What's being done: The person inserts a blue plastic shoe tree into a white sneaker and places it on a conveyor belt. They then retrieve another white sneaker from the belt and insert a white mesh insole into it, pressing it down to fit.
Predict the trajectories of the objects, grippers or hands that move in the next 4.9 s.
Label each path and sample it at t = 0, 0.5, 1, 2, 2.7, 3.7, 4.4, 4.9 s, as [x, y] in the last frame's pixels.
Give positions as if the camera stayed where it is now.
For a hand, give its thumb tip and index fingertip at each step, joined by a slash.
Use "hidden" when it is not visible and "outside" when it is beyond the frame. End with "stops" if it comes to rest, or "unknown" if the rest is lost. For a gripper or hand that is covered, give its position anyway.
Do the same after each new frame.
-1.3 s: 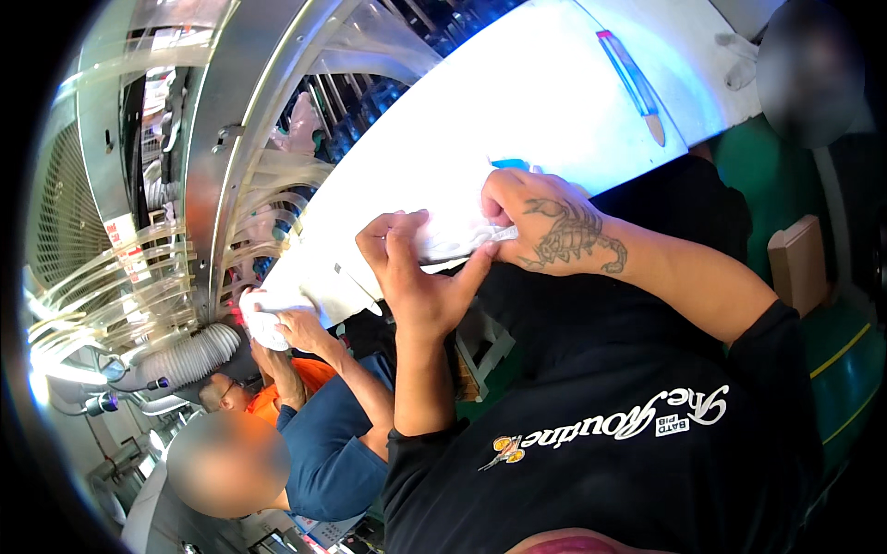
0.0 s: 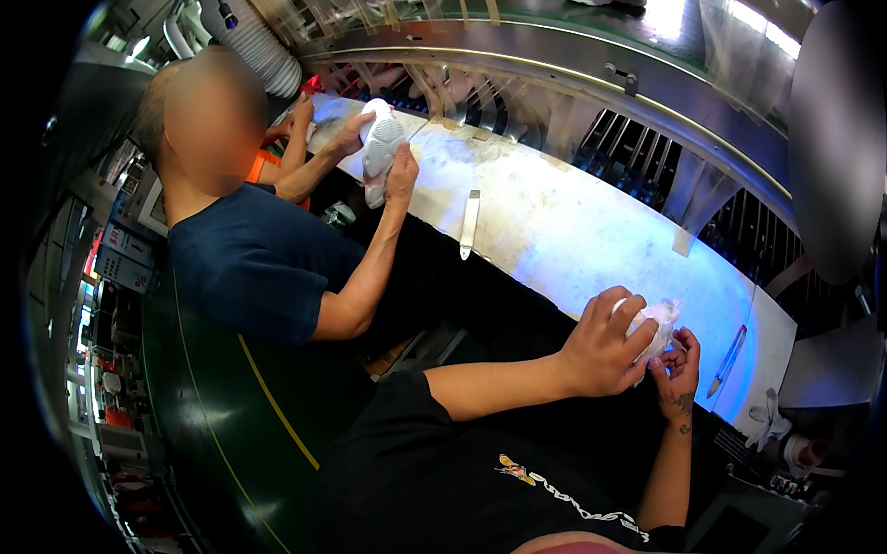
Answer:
white sneaker with blue shoe tree: [653, 328] [657, 336] [649, 332] [653, 337] [652, 336] [683, 371] [672, 369] [663, 367]
left hand: [641, 355]/[654, 322] [651, 369]/[667, 348] [645, 365]/[663, 342] [650, 368]/[668, 354] [652, 369]/[669, 355] [665, 311]/[661, 307] [627, 418]/[626, 400] [599, 421]/[601, 407]
right hand: [653, 361]/[680, 329] [651, 365]/[673, 333] [650, 363]/[668, 335] [646, 365]/[666, 339] [645, 365]/[665, 339] [697, 403]/[732, 349] [704, 333]/[705, 323] [705, 325]/[702, 313]

